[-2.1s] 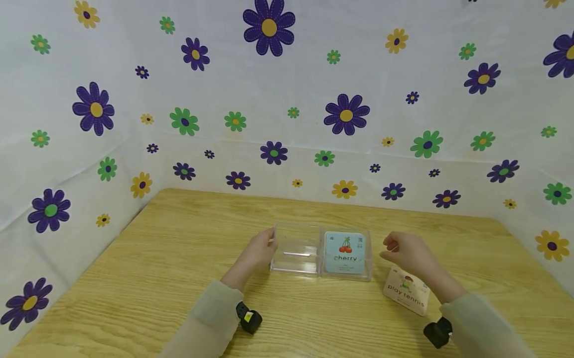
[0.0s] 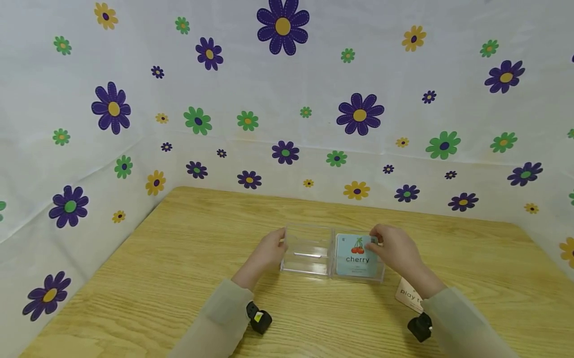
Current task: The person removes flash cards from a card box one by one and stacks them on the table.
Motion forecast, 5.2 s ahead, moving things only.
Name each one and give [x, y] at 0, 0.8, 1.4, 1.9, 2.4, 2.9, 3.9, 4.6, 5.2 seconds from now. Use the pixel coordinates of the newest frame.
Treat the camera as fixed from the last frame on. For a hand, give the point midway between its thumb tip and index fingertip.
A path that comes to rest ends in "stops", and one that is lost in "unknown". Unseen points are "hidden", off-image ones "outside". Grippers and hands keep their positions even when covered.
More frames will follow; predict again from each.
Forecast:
teal cherry flash card: [356, 255] [358, 253] [360, 252] [360, 251] [361, 252] [361, 249] [363, 243] [369, 242] [382, 245]
right hand: [354, 239] [356, 236] [357, 232] [358, 230] [359, 230] [361, 228] [364, 225] [372, 224] [385, 228]

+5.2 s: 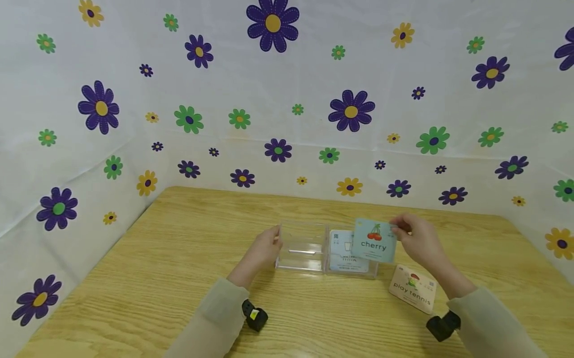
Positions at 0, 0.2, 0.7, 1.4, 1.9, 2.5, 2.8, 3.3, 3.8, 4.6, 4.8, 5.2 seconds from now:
teal cherry flash card: [374, 241] [377, 244] [392, 249] [407, 259] [416, 270] [417, 277] [423, 279] [418, 278] [415, 279] [405, 289] stops
right hand: [377, 223] [381, 226] [394, 234] [409, 245] [418, 254] [420, 263] [423, 267] [417, 268] [416, 270] [408, 259] [402, 256] [383, 248]

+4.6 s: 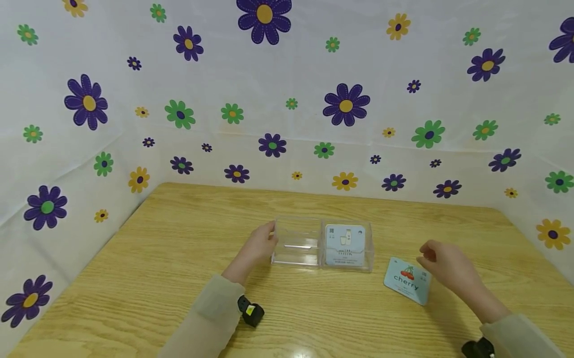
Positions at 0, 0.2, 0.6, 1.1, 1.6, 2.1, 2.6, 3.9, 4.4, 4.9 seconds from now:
right hand: [402, 253] [396, 250] [377, 243] [358, 234] [344, 229] [342, 229] [342, 230] [344, 228] [345, 225] [350, 220]

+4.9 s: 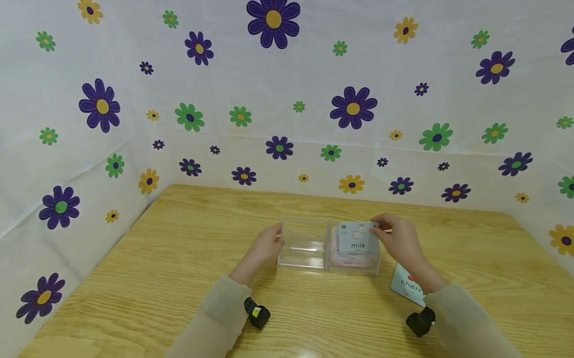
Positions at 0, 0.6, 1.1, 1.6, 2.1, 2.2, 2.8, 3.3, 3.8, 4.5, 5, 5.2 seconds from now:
light blue milk flash card: [358, 239] [358, 235] [370, 234] [388, 244] [406, 254] [409, 255] [418, 268] [421, 277] [421, 279] [419, 280] stops
right hand: [357, 222] [361, 220] [373, 220] [391, 229] [408, 237] [411, 239] [418, 252] [423, 263] [423, 268] [420, 267] stops

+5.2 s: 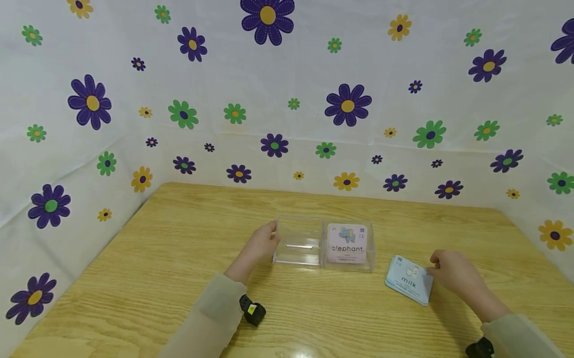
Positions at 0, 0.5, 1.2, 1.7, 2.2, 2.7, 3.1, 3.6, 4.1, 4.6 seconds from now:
right hand: [412, 262] [408, 258] [396, 251] [380, 245] [370, 241] [362, 237] [355, 234] [349, 231] stops

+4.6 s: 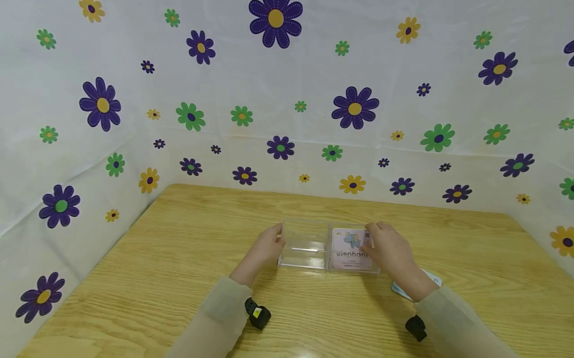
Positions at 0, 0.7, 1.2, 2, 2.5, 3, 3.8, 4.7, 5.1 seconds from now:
pink elephant flash card: [352, 249] [352, 249] [353, 248] [354, 248] [355, 248] [357, 247] [359, 240] [370, 232] [385, 239]
right hand: [351, 235] [350, 235] [350, 234] [352, 234] [354, 232] [356, 230] [362, 224] [376, 220] [391, 225]

